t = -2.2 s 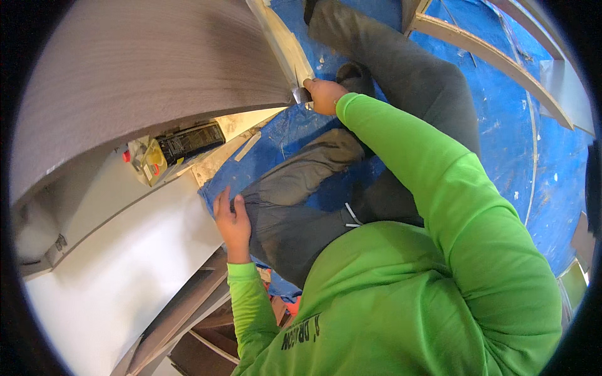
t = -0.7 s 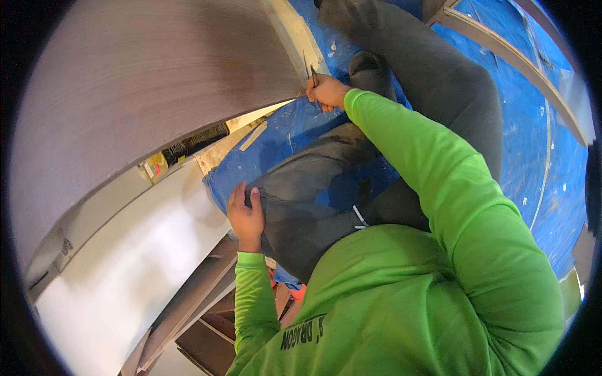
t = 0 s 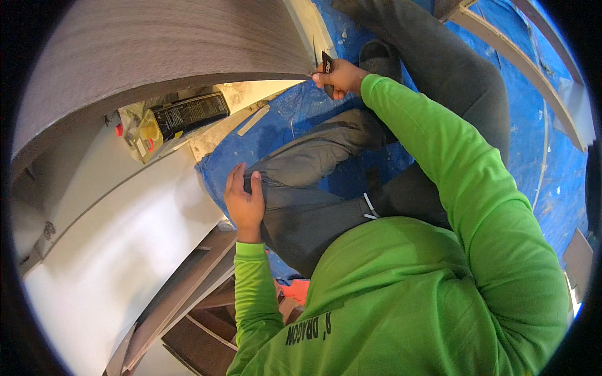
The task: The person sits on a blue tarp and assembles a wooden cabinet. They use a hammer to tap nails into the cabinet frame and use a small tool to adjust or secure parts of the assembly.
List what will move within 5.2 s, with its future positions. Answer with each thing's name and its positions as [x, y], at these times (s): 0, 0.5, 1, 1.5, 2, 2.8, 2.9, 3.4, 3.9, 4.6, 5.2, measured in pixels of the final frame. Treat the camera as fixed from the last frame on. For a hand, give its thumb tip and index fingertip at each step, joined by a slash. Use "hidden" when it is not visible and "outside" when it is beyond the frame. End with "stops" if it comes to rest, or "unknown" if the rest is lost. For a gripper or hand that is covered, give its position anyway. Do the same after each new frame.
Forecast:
flat dark metal blade with MaxSell label: [327, 71] [330, 71] [356, 80] [352, 190] [364, 156] [352, 96] [347, 95] [330, 81] [325, 82] [317, 80] [316, 80]
right hand: [313, 77]/[320, 82] [316, 74]/[323, 80] [345, 92]/[346, 101] [344, 205]/[360, 206] [344, 144]/[344, 153] [344, 95]/[344, 107] [339, 96]/[340, 105] [325, 95]/[330, 81] [322, 92]/[323, 76] [315, 92]/[314, 72] [313, 89]/[313, 71]

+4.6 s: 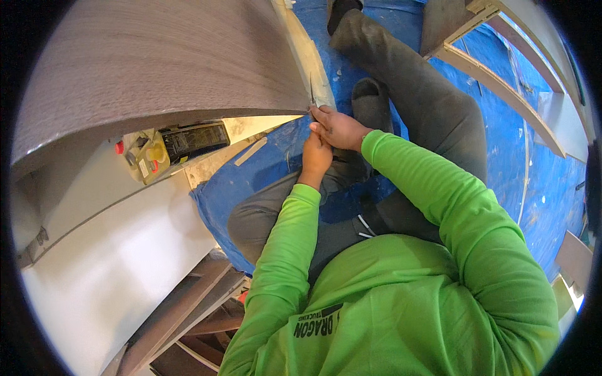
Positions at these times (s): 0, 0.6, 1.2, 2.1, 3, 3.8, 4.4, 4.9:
left hand: [326, 130]/[324, 127] [323, 126]/[321, 120] [324, 125]/[318, 115] [329, 127]/[325, 116] [332, 118]/[324, 110] [338, 120]/[333, 115] [339, 117]/[330, 110] [341, 115]/[332, 109]

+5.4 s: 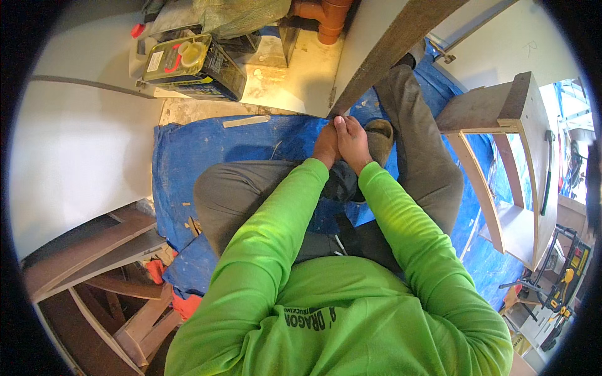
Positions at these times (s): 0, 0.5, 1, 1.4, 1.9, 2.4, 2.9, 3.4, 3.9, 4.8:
left hand: [350, 134]/[345, 127] [344, 135]/[341, 127] [348, 132]/[342, 125] [346, 136]/[341, 126] [348, 134]/[341, 126] [344, 134]/[338, 132] [340, 126]/[337, 126] [345, 133]/[338, 127] [339, 127]/[338, 127] [351, 130]/[344, 122]

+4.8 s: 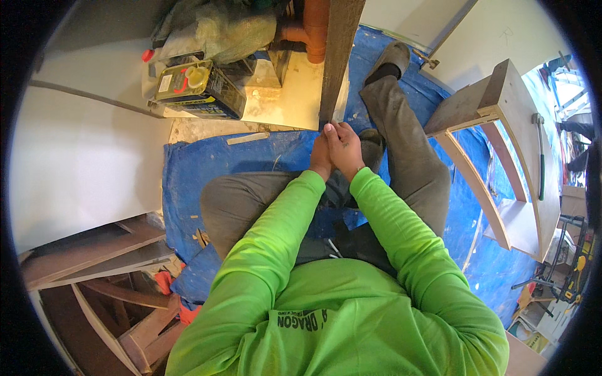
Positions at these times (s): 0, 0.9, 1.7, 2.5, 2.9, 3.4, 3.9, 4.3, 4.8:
flat dark metal blade with MaxSell label: hidden hidden hidden hidden [342, 147] [369, 148] [351, 146] [336, 144] [315, 173]
left hand: [344, 140]/[338, 133] [345, 136]/[340, 131] [345, 133]/[340, 132] [337, 129]/[337, 132] [329, 159]/[330, 148] [349, 161]/[350, 156] [330, 166]/[330, 155] [315, 165]/[313, 158] [310, 175]/[312, 164]
right hand: [328, 126]/[328, 124] [331, 123]/[330, 121] [331, 123]/[332, 120] [329, 122]/[330, 119] [348, 135]/[345, 140] [346, 146]/[341, 143] [324, 144]/[330, 121] [312, 139]/[325, 116] [317, 149]/[319, 135]

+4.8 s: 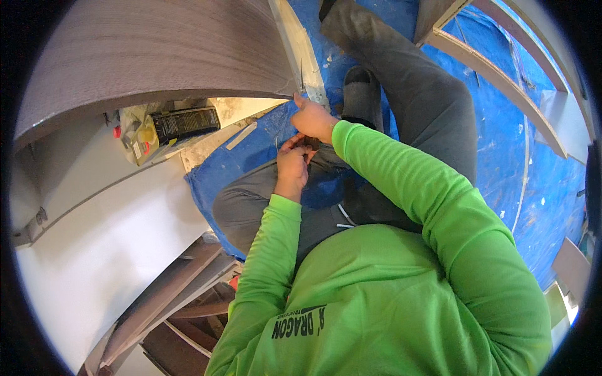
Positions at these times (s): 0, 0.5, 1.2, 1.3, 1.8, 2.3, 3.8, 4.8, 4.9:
flat dark metal blade with MaxSell label: [312, 141] [318, 113] [316, 142] [318, 136] [320, 130] [321, 128] [352, 98] [312, 102] [306, 101]
left hand: [308, 146]/[306, 134] [310, 142]/[306, 131] [311, 149]/[308, 134] [311, 149]/[308, 134] [313, 148]/[309, 133] [312, 148]/[309, 133] [296, 84]/[293, 79] [279, 121]/[282, 126] [278, 126]/[282, 134]
right hand: [296, 120]/[297, 102] [289, 115]/[282, 96] [289, 99]/[286, 94] [291, 93]/[291, 93] [280, 97]/[286, 96] [287, 95]/[289, 94] [346, 93]/[345, 90] [310, 109]/[307, 105] [303, 111]/[300, 100]

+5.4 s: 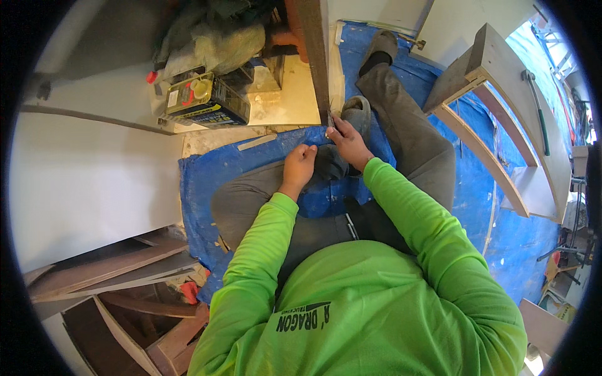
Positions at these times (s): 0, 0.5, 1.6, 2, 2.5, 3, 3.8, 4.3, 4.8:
flat dark metal blade with MaxSell label: [332, 122] [330, 121] [329, 120] [328, 121] [328, 126] [344, 141] [331, 127] [329, 122] [323, 117]
left hand: [314, 148]/[310, 155] [318, 146]/[314, 153] [318, 148]/[314, 143] [329, 141]/[324, 130] [328, 147]/[325, 135] [317, 138]/[320, 143] [320, 140]/[322, 137] [330, 146]/[328, 134] [333, 145]/[325, 141]
right hand: [328, 130]/[330, 117] [327, 125]/[330, 113] [322, 126]/[328, 110] [321, 127]/[326, 110] [326, 129]/[329, 112] [338, 121]/[336, 124] [325, 133]/[330, 117] [323, 126]/[330, 110] [322, 128]/[327, 110]

